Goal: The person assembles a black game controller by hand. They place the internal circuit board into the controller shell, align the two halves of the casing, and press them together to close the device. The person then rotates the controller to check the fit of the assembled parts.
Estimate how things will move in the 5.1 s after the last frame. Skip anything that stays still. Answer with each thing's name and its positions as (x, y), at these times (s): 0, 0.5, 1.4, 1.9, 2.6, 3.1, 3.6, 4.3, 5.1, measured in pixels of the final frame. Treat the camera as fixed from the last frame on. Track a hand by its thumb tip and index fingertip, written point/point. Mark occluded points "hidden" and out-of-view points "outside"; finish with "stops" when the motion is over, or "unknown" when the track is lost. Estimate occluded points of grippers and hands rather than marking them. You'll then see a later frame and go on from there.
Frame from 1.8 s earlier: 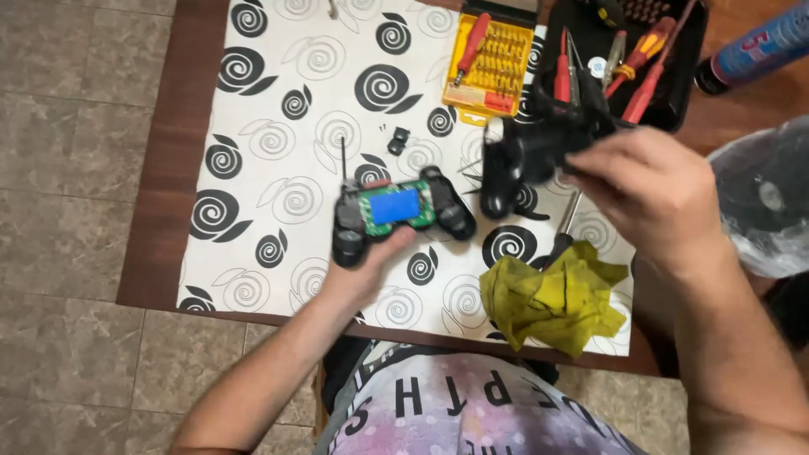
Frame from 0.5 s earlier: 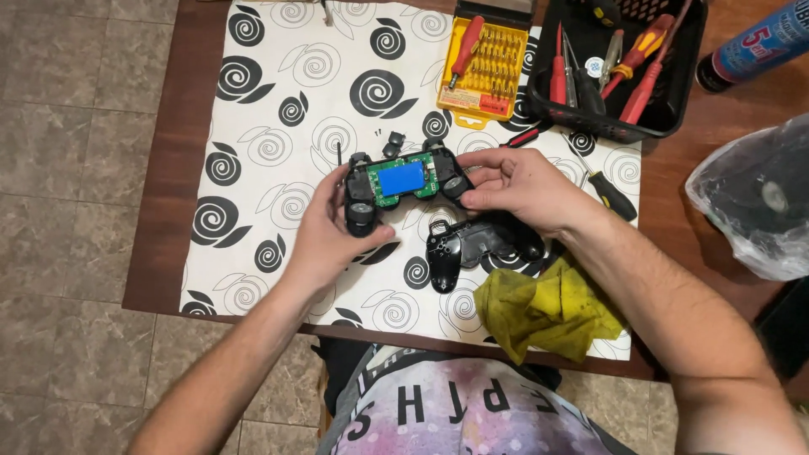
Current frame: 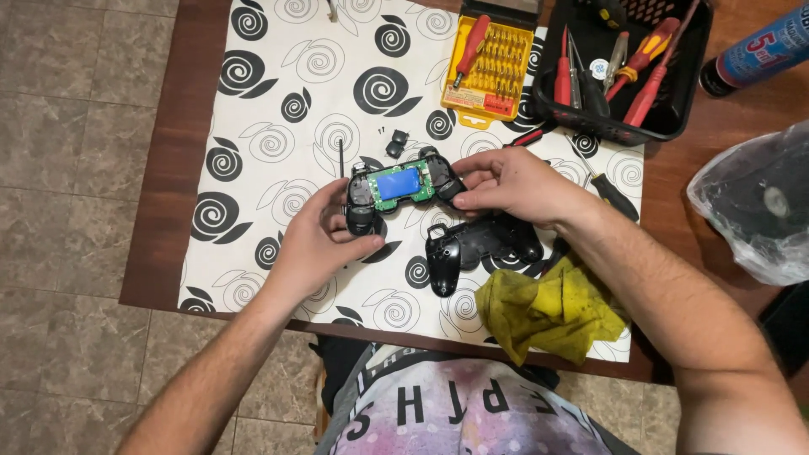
black controller back shell: (483, 244) (483, 244) (483, 244) (477, 244) (544, 134) (560, 130) (560, 131) (558, 131) (555, 143)
small black trigger button: (399, 136) (399, 136) hidden hidden (502, 91) (508, 56) (505, 57) (510, 57) (505, 109)
left hand: (378, 248)/(340, 185) (381, 236)/(338, 190) (404, 132)/(396, 117) (412, 121)/(425, 105) (497, 106)/(521, 75) (504, 45)/(517, 44) (503, 57)/(503, 49) (507, 58)/(506, 50) (511, 123)/(526, 91)
right hand: (456, 208)/(455, 171) (456, 201)/(454, 173) (496, 208)/(492, 186) (494, 269)/(468, 221) (546, 161)/(546, 88) (562, 162)/(564, 83) (563, 164)/(564, 87) (564, 167)/(565, 91) (554, 171)/(555, 95)

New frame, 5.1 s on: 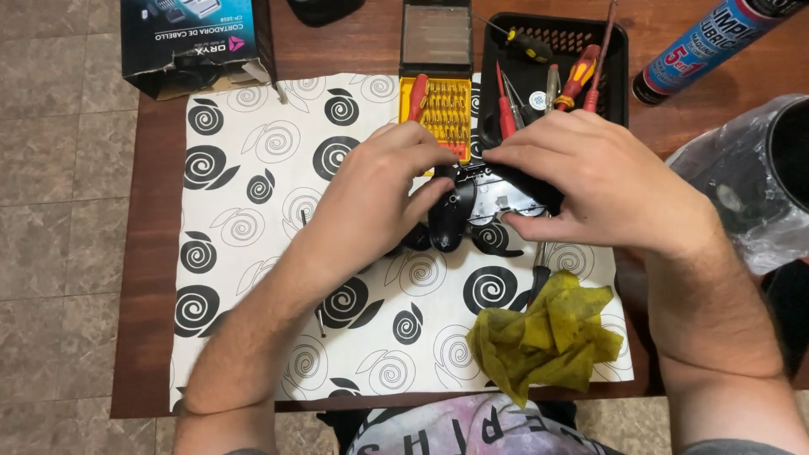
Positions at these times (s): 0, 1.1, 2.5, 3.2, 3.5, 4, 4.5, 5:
black controller back shell: (499, 196) (499, 189) (499, 192) (500, 190) (501, 185) (502, 185) (503, 180) (504, 159)
small black trigger button: (445, 173) (442, 167) (457, 162) (456, 159) (457, 156) (456, 153) (462, 154) (461, 127)
left hand: (452, 187)/(459, 156) (454, 185)/(454, 153) (453, 169)/(451, 161) (456, 163)/(452, 157) (454, 153)/(454, 161) (449, 145)/(454, 161) (458, 148)/(460, 148) (454, 143)/(457, 118)
right hand: (504, 222)/(488, 154) (506, 215)/(490, 148) (506, 219)/(492, 150) (505, 213)/(490, 151) (507, 211)/(493, 146) (509, 212)/(493, 148) (511, 207)/(499, 143) (510, 185)/(505, 120)

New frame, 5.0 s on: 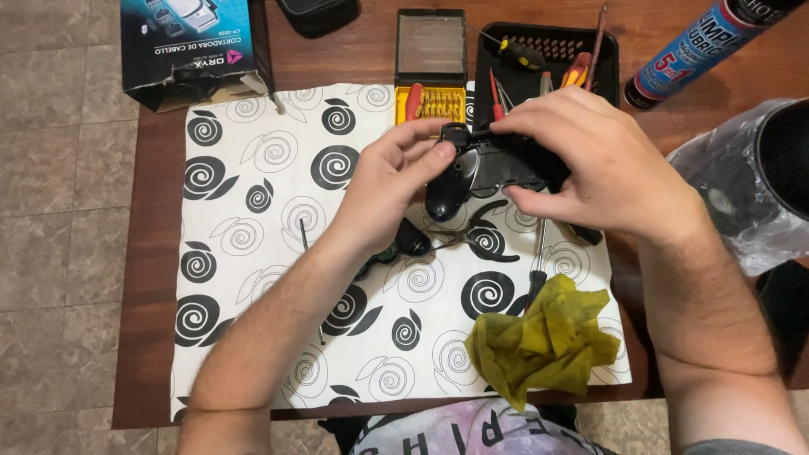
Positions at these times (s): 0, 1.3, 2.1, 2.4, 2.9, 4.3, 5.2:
black controller back shell: (498, 166) (505, 203) (521, 203) (523, 203) (524, 205) (520, 199) (518, 198)
small black trigger button: (455, 135) hidden (501, 164) (506, 162) (498, 171) stops
left hand: (448, 150)/(452, 126) (493, 213)/(486, 166) (490, 209)/(482, 162) (491, 212)/(485, 165) (491, 211)/(482, 164) (489, 208)/(479, 156) (487, 206)/(478, 158)
right hand: (504, 191)/(498, 128) (491, 175)/(492, 162) (511, 174)/(497, 153) (520, 174)/(510, 133) (503, 178)/(490, 162) (510, 172)/(504, 166) (501, 173)/(510, 159)

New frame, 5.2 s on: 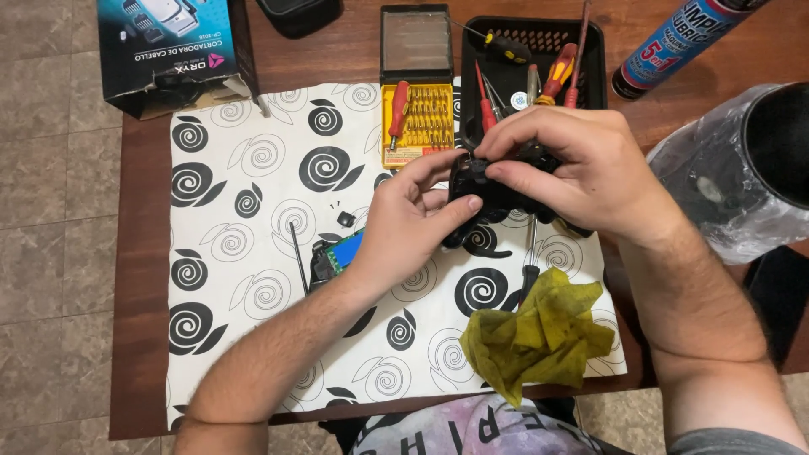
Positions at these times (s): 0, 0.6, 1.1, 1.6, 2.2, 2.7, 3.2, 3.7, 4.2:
black controller back shell: (506, 193) (509, 197) (508, 197) (507, 198) (505, 196) (504, 195) (490, 181) (488, 184) (494, 192)
small black trigger button: (478, 167) (480, 156) (476, 151) (473, 155) (475, 160) (473, 160) (459, 160) (454, 163) (461, 169)
left hand: (475, 202)/(465, 154) (477, 202)/(472, 147) (476, 202)/(465, 148) (475, 204)/(461, 144) (474, 200)/(470, 153) (470, 199)/(455, 143) (466, 193)/(446, 139) (466, 195)/(440, 137) (472, 203)/(451, 145)
right hand: (487, 169)/(495, 154) (483, 167)/(485, 122) (482, 163)/(477, 120) (481, 162)/(476, 124) (480, 170)/(472, 112) (478, 170)/(472, 113) (464, 162)/(463, 126) (462, 156)/(456, 157) (474, 162)/(466, 170)

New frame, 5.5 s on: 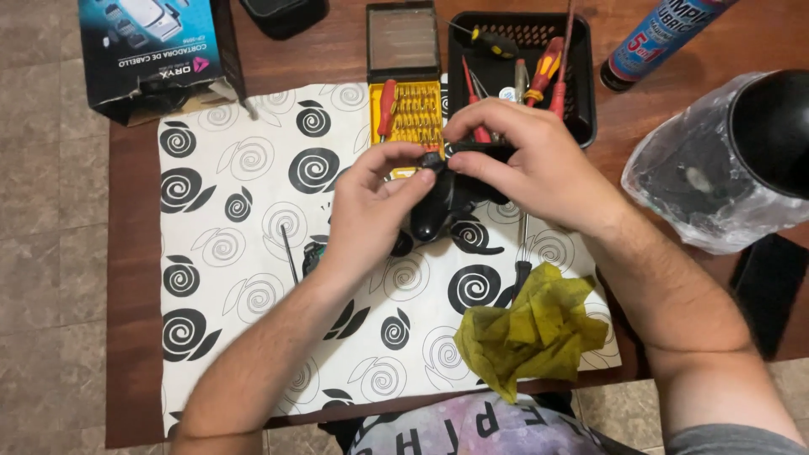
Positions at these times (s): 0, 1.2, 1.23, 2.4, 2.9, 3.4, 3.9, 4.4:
small black trigger button: (432, 161) (406, 162) (406, 162) (372, 145) (377, 156) (382, 154) stops
left hand: (429, 175)/(423, 152) (399, 162)/(407, 155) (400, 164)/(408, 156) (380, 149)/(375, 128) (393, 161)/(384, 141) (393, 165)/(380, 145) (392, 157)/(396, 140) (382, 160)/(390, 139)
right hand: (451, 160)/(451, 137) (486, 177)/(492, 140) (487, 177)/(493, 140) (487, 179)/(496, 147) (483, 179)/(492, 148) (482, 182)/(489, 148) (499, 173)/(498, 128) (496, 174)/(498, 123)

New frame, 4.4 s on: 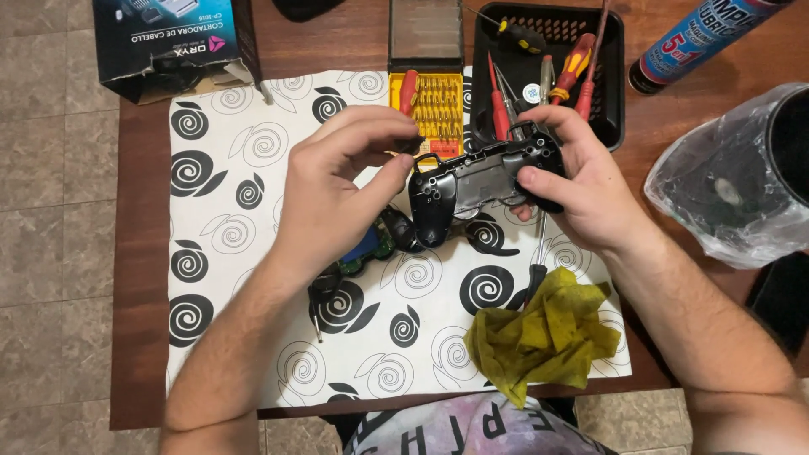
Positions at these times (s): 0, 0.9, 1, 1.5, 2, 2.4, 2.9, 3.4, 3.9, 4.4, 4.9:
black controller back shell: (483, 179) (481, 186) (481, 186) (479, 187) (478, 188) (476, 187) (474, 182) (475, 173) (504, 166) (492, 136) (499, 148)
small black trigger button: (407, 145) (428, 176) (428, 176) (427, 167) (427, 166) (426, 168) (422, 159) (424, 155) (465, 188) (487, 194) (484, 219)
left hand: (406, 155)/(416, 133) (425, 191)/(440, 170) (424, 190)/(440, 169) (417, 168)/(423, 161) (425, 176)/(419, 167) (415, 162)/(410, 174) (416, 168)/(421, 139) (424, 173)/(423, 138) (475, 212)/(462, 174) (481, 218)/(482, 175) (469, 230)/(474, 194)
right hand: (519, 174)/(525, 121) (519, 180)/(523, 125) (520, 179)/(523, 127) (516, 182)/(520, 127) (515, 182)/(519, 129) (512, 185)/(518, 134) (516, 182)/(525, 126) (508, 182)/(533, 112) (486, 185)/(481, 192) (500, 198)/(509, 197) (492, 216)/(511, 188)

